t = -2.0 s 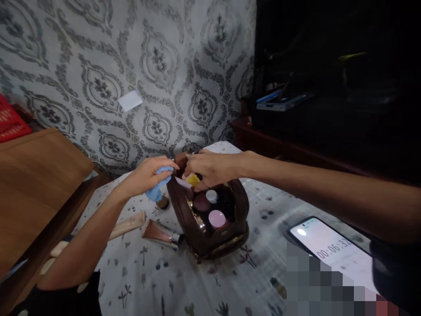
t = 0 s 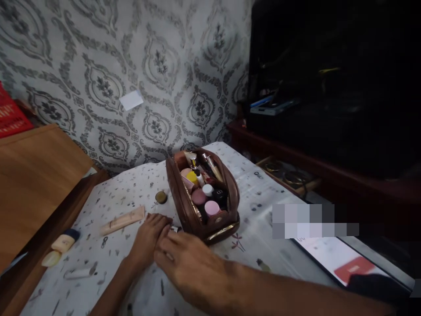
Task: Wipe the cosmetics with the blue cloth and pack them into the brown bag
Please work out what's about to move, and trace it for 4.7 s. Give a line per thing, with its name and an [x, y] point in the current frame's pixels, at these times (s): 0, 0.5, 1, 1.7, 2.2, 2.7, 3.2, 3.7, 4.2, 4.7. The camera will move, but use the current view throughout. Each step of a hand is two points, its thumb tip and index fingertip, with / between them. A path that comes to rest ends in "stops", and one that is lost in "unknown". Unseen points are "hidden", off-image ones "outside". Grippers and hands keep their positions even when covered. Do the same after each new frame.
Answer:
blue cloth: [158, 224] [163, 246] [144, 239] [142, 242] [135, 240] [149, 245] [140, 236] [146, 238] [148, 241] [142, 240]
shiny rose-gold tube: [174, 229] [163, 238] [154, 245] [157, 253] [149, 251] [155, 250] [148, 250] [152, 250] [150, 251] [144, 253]
left hand: [168, 227]/[174, 229] [160, 229]/[163, 234] [141, 219]/[142, 216] [145, 238]/[147, 235] [138, 240]/[144, 236] [143, 249]/[151, 242] [139, 245]/[145, 240] [140, 245]/[148, 245] [141, 251]/[152, 251] [142, 253]/[152, 249]
right hand: [167, 263]/[158, 255] [173, 243]/[161, 225] [166, 253]/[163, 226] [163, 257]/[165, 242] [161, 257]/[166, 246] [160, 256]/[166, 243] [158, 256]/[164, 241] [159, 256]/[161, 236] [155, 255]/[159, 237] [151, 251]/[164, 244]

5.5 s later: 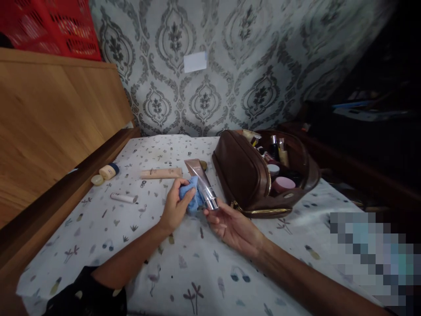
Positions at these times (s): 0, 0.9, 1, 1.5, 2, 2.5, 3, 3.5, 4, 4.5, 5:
blue cloth: [191, 194] [197, 201] [198, 202] [196, 199] [191, 201] [190, 193] [193, 200] [194, 206] [160, 178] [147, 171] [168, 182]
shiny rose-gold tube: [201, 183] [211, 180] [213, 181] [226, 180] [235, 208] [235, 206] [237, 204] [233, 192] [213, 191] [199, 194] [202, 194]
beige cosmetic tube: [161, 174] [161, 174] [161, 174] [161, 174] [161, 174] [161, 174] [161, 174] [161, 174] [165, 173] [161, 178] [174, 187]
left hand: [194, 187]/[190, 188] [210, 208]/[199, 188] [210, 207]/[200, 188] [210, 214]/[202, 188] [196, 190]/[196, 190] [198, 196]/[195, 186] [204, 213]/[199, 194] [210, 223]/[196, 206] [162, 177]/[160, 174] [151, 168]/[148, 171] [176, 182]/[169, 181]
right hand: [213, 196]/[208, 205] [210, 199]/[203, 193] [211, 199]/[205, 194] [212, 208]/[215, 196] [214, 206]/[213, 199] [215, 204]/[214, 202] [217, 202]/[225, 219] [205, 212]/[206, 210] [208, 207]/[214, 185] [209, 214]/[202, 201] [211, 209]/[206, 200]

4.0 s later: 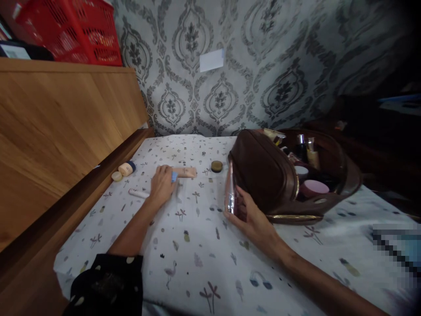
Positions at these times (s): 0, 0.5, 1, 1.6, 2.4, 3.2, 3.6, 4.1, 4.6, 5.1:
blue cloth: [174, 176] [163, 170] [183, 181] [202, 195] [199, 195] [191, 189] [216, 214] [201, 198] [210, 200] [197, 205]
shiny rose-gold tube: [231, 191] [216, 195] [217, 195] [216, 189] stops
beige cosmetic tube: [180, 172] [176, 177] [189, 186] [208, 210] [210, 211] [206, 207] [177, 207] [210, 212] [224, 234] [242, 241]
left hand: [176, 176]/[175, 173] [167, 166]/[163, 169] [191, 182]/[184, 180] [213, 197]/[202, 197] [210, 194]/[201, 194] [201, 186]/[190, 191] [230, 216]/[214, 212] [215, 196]/[207, 209] [226, 201]/[216, 185] [219, 199]/[222, 201]
right hand: [225, 208]/[231, 187] [226, 216]/[218, 202] [228, 211]/[222, 201] [220, 217]/[219, 201] [220, 222]/[215, 212] [220, 216]/[219, 206] [220, 223]/[215, 215] [224, 215]/[221, 199] [226, 201]/[213, 213] [225, 237]/[213, 226]

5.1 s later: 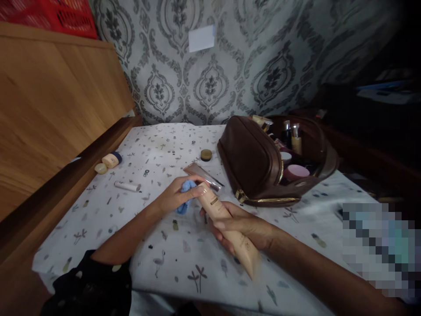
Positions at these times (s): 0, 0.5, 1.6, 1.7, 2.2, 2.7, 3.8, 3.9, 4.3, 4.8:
blue cloth: [185, 194] [184, 195] [162, 182] [162, 178] [154, 183] [145, 188] [183, 194] [183, 195] [184, 196] [189, 198]
beige cosmetic tube: [228, 226] [224, 225] [191, 186] [170, 171] stops
slim white tube: [127, 186] [127, 186] [127, 186] [127, 186] [142, 191] [156, 192] [204, 199] [207, 201] [208, 201] [213, 194]
left hand: [207, 187]/[210, 188] [204, 184]/[200, 191] [168, 161]/[171, 169] [167, 163]/[169, 169] [132, 167]/[127, 170] [159, 177]/[162, 176] [199, 183]/[194, 185] [199, 183]/[195, 185] [198, 184]/[196, 185] [203, 183]/[197, 185]
right hand: [212, 224]/[201, 213] [207, 229]/[200, 212] [210, 200]/[203, 189] [209, 200]/[203, 189] [207, 204]/[199, 200] [206, 209]/[199, 207] [208, 209]/[208, 214] [211, 208]/[208, 214] [217, 205]/[205, 213] [216, 204]/[214, 197]

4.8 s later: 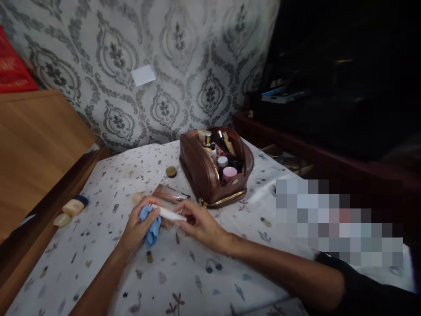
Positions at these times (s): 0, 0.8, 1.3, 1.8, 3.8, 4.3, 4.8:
blue cloth: [151, 225] [200, 188] [205, 181] [204, 162] [201, 164] [198, 163] [196, 164]
slim white tube: [169, 214] [241, 201] [262, 172] [288, 137] hidden [219, 149] [210, 168]
left hand: [160, 206]/[159, 208] [207, 180]/[220, 174] [208, 176]/[220, 168] [211, 157]/[216, 153] [205, 160]/[213, 155] [202, 159]/[213, 153] [198, 161]/[209, 153]
right hand: [172, 223]/[174, 215] [260, 197]/[251, 195] unknown

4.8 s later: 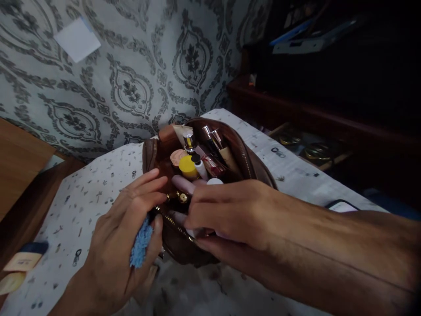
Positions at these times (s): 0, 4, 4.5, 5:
blue cloth: [141, 242] [107, 229] [115, 221] [122, 215]
brown makeup bag: [204, 189] [212, 200] [214, 199] [216, 199]
pale pink tube: [184, 184] [172, 158] stops
left hand: [155, 216]/[173, 199] [171, 198]/[163, 208] unknown
right hand: [193, 235]/[191, 249] [179, 164]/[173, 164] stops

